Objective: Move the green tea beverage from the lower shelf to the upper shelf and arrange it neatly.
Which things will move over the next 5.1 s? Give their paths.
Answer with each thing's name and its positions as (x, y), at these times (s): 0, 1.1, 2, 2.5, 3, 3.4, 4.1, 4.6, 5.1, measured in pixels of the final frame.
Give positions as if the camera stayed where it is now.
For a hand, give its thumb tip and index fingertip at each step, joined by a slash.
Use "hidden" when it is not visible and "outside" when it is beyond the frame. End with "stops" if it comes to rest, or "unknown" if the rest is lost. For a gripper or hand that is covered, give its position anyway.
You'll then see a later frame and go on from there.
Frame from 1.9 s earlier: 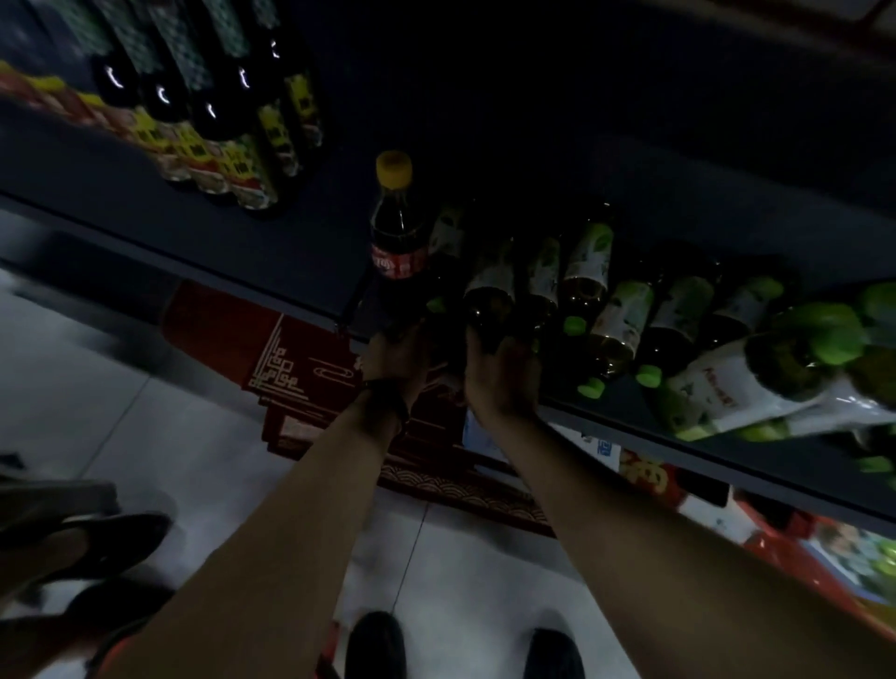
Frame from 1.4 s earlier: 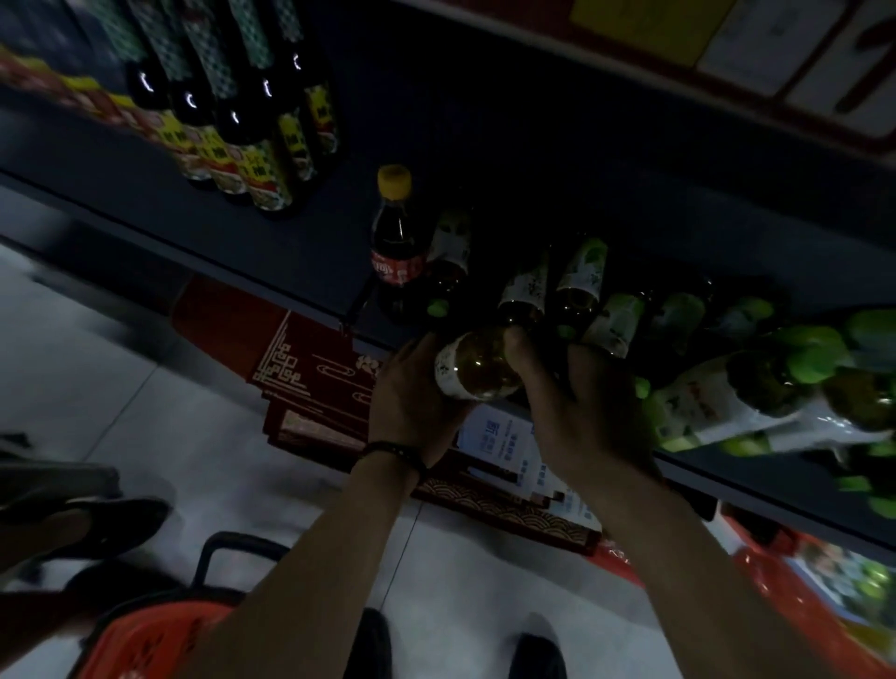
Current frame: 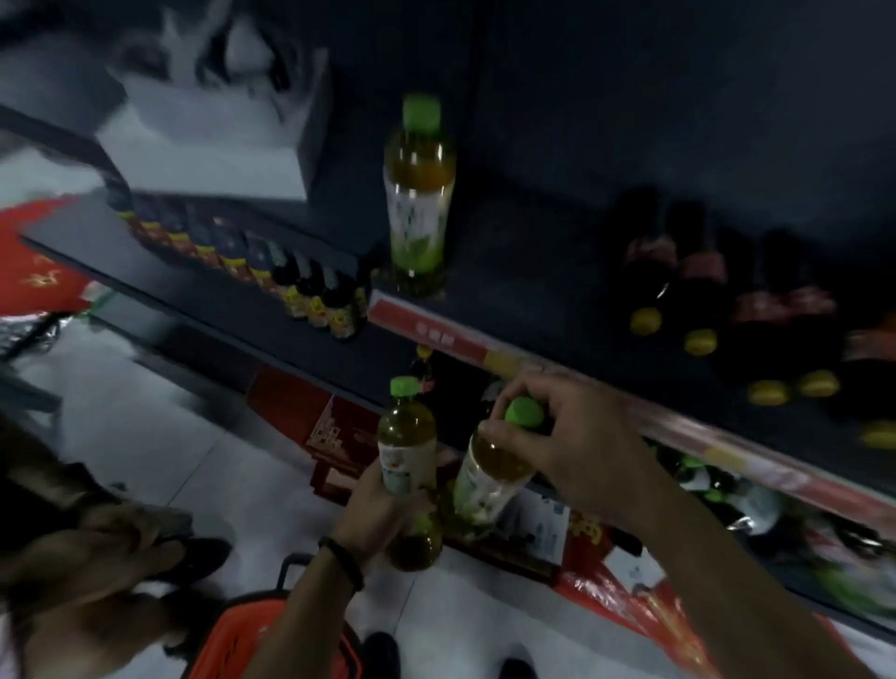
green tea bottle with green cap: (493, 470) (569, 190) (495, 210) (479, 211) (527, 119) (527, 119) (486, 197) (479, 204) (473, 214)
green tea bottle with green cap: (409, 469) (430, 294) (392, 285) (381, 276) (533, 245) (599, 212) (538, 233) stops
left hand: (435, 500)/(437, 459) (522, 312)/(480, 267) (461, 314)/(424, 276) (447, 292)/(404, 250) (576, 250)/(524, 213) (517, 236)/(503, 235) (461, 269)/(444, 237) (462, 271)/(435, 247) (472, 471)/(469, 469)
right hand: (484, 422)/(498, 424) (534, 157)/(552, 137) (470, 280)/(487, 221) (451, 277)/(475, 234) (606, 162)/(575, 116) (629, 198)/(648, 134) (530, 275)/(551, 211) (530, 280)/(554, 232) (529, 479)/(531, 484)

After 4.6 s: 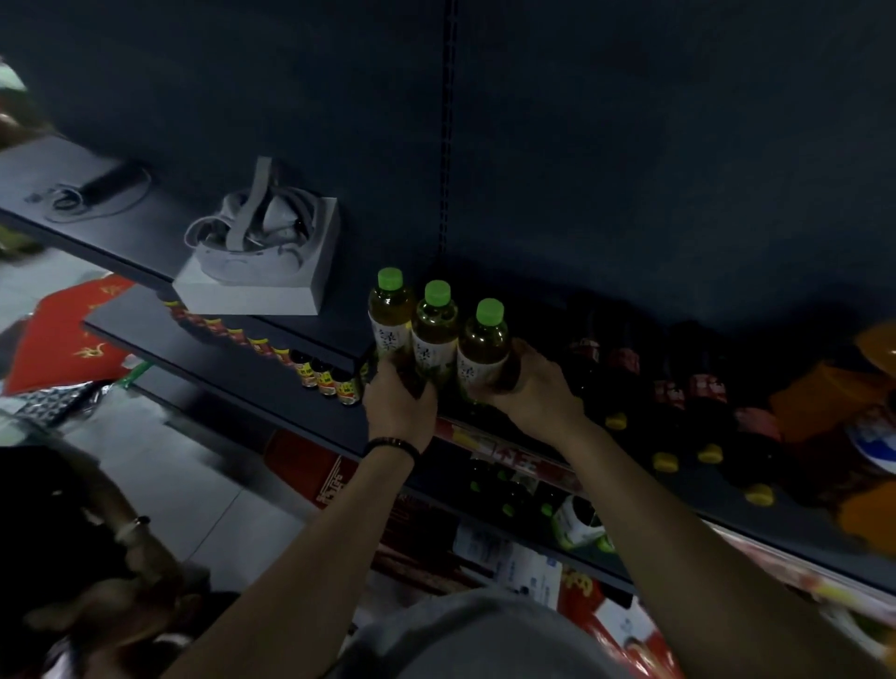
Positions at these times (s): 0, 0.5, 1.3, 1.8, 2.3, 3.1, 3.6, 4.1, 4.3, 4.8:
green tea bottle with green cap: hidden hidden (526, 482) (524, 490) (517, 542) (562, 658) (629, 506) (617, 420) (636, 414) (589, 394)
green tea bottle with green cap: hidden hidden (481, 459) (480, 472) (461, 526) (450, 606) (469, 583) (518, 508) (520, 505) (489, 503)
left hand: (427, 381)/(408, 363) (445, 533)/(443, 531) (475, 504)/(464, 500) (483, 502)/(470, 504) (455, 534)/(449, 522) (442, 499)/(454, 503) (562, 520)/(551, 468) (550, 418)/(522, 400) (547, 414)/(529, 409) (514, 411)/(510, 416)
right hand: (468, 394)/(488, 355) (488, 539)/(489, 543) (508, 533)/(506, 541) (505, 510)/(507, 515) (513, 564)/(533, 556) (604, 572)/(612, 561) (659, 383)/(635, 366) (565, 344)/(547, 335) (577, 345)/(556, 314) (524, 399)/(535, 353)

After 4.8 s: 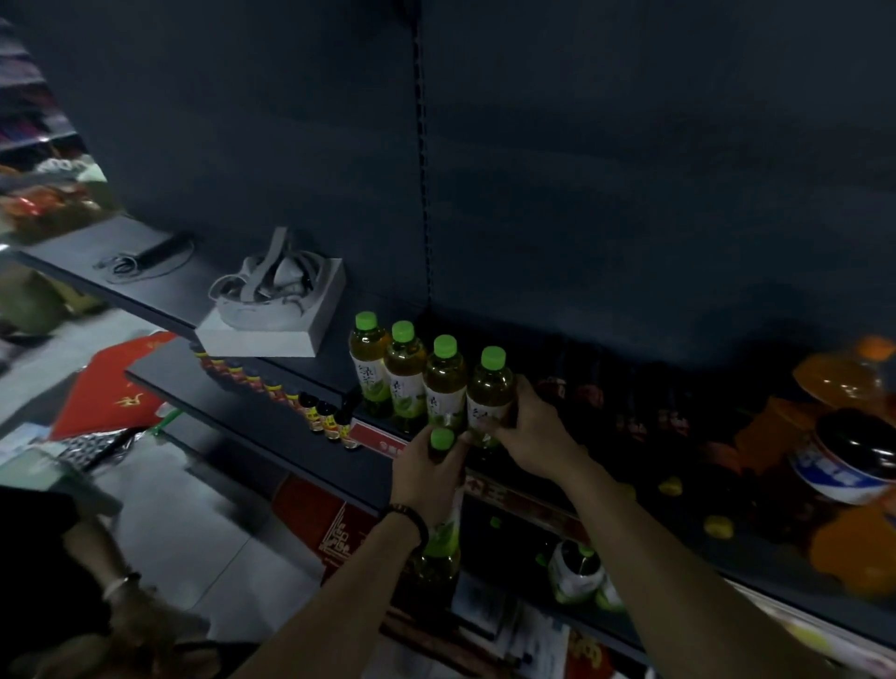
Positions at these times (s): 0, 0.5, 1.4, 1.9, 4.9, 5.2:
green tea bottle with green cap: (441, 518) (461, 453) (534, 416) (537, 414) hidden (538, 420)
left hand: (468, 434)/(465, 439) (480, 379)/(477, 401) (508, 364)/(513, 350) (500, 365)/(511, 339) unknown
right hand: (479, 423)/(492, 383) (510, 439)/(516, 405) (515, 451)/(537, 403) (517, 454)/(551, 424) unknown

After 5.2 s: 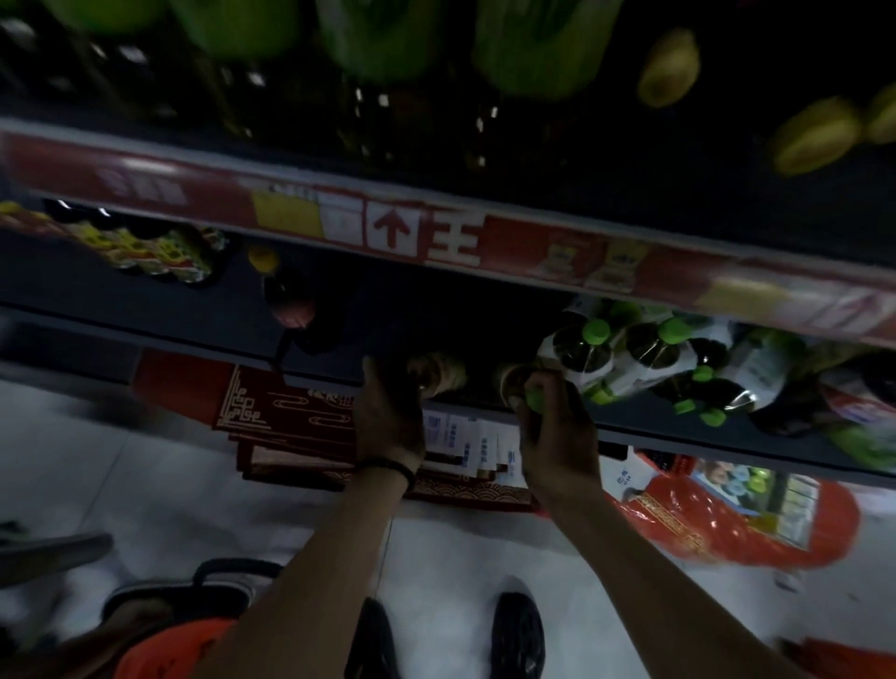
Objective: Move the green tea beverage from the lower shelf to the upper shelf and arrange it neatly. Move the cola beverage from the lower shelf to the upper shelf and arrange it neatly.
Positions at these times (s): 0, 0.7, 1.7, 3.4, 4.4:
green tea bottle with green cap: (431, 374) hidden hidden outside outside
green tea bottle with green cap: (519, 384) hidden hidden outside outside
cola bottle with yellow cap: outside outside outside outside (817, 8)
cola bottle with yellow cap: outside outside outside outside (877, 34)

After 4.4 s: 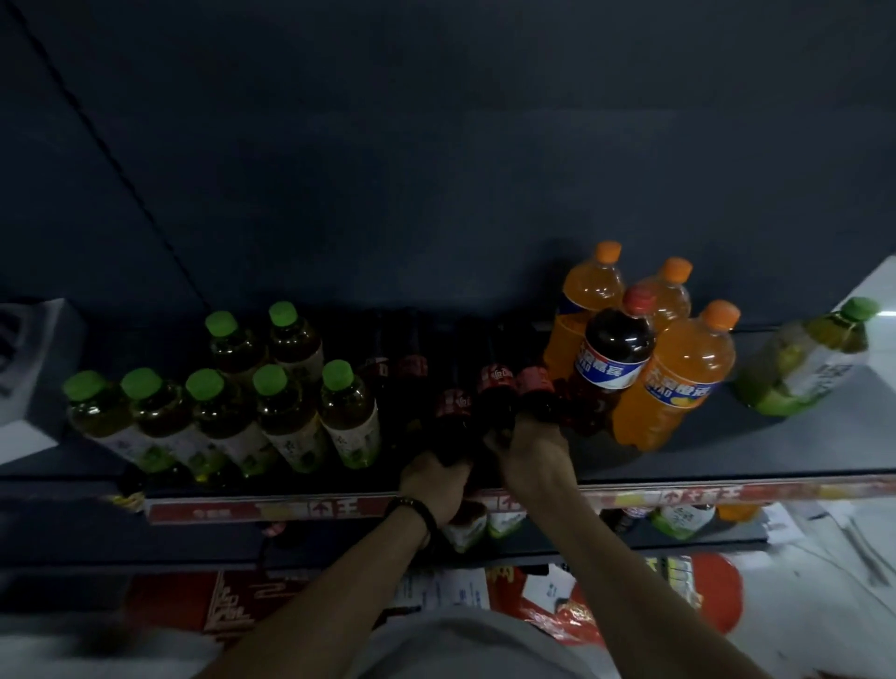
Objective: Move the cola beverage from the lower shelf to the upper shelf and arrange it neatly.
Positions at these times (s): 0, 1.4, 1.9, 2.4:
cola bottle with yellow cap: (452, 410) outside (274, 599) (300, 540)
cola bottle with yellow cap: (497, 388) (354, 658) (351, 562) (341, 530)
left hand: (469, 452)/(462, 468) outside (263, 574)/(257, 574) (286, 516)/(287, 503)
right hand: (493, 434)/(509, 429) (381, 636)/(397, 634) (372, 563)/(374, 535) (349, 513)/(347, 506)

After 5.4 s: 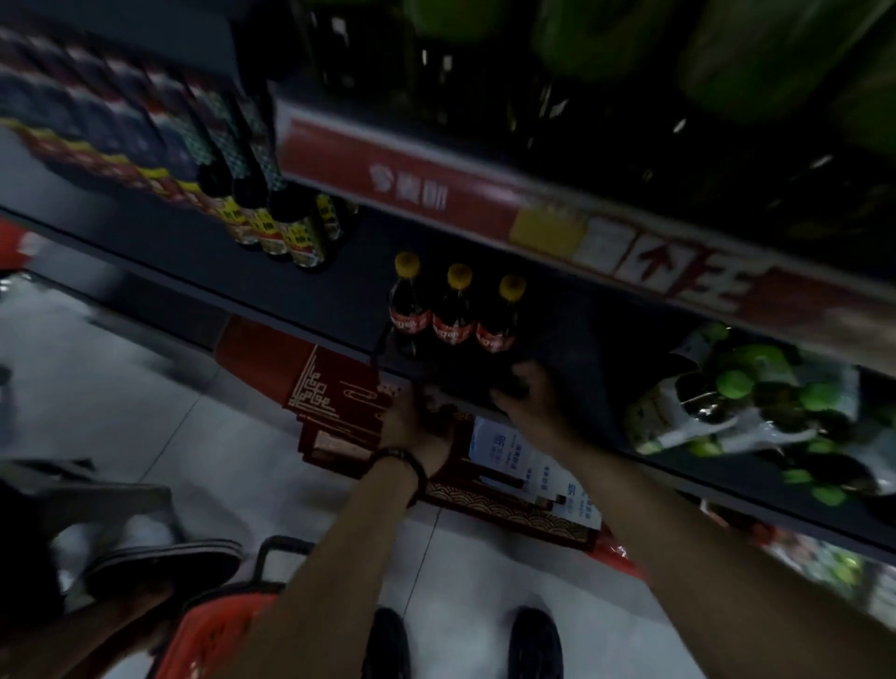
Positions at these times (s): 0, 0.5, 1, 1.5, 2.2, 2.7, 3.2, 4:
cola bottle with yellow cap: outside outside outside outside hidden hidden outside (444, 476)
cola bottle with yellow cap: outside outside outside outside hidden hidden hidden (556, 360)
left hand: (453, 409)/(436, 389) outside/(862, 554) outside outside unknown
right hand: (496, 395)/(511, 372) outside outside outside unknown

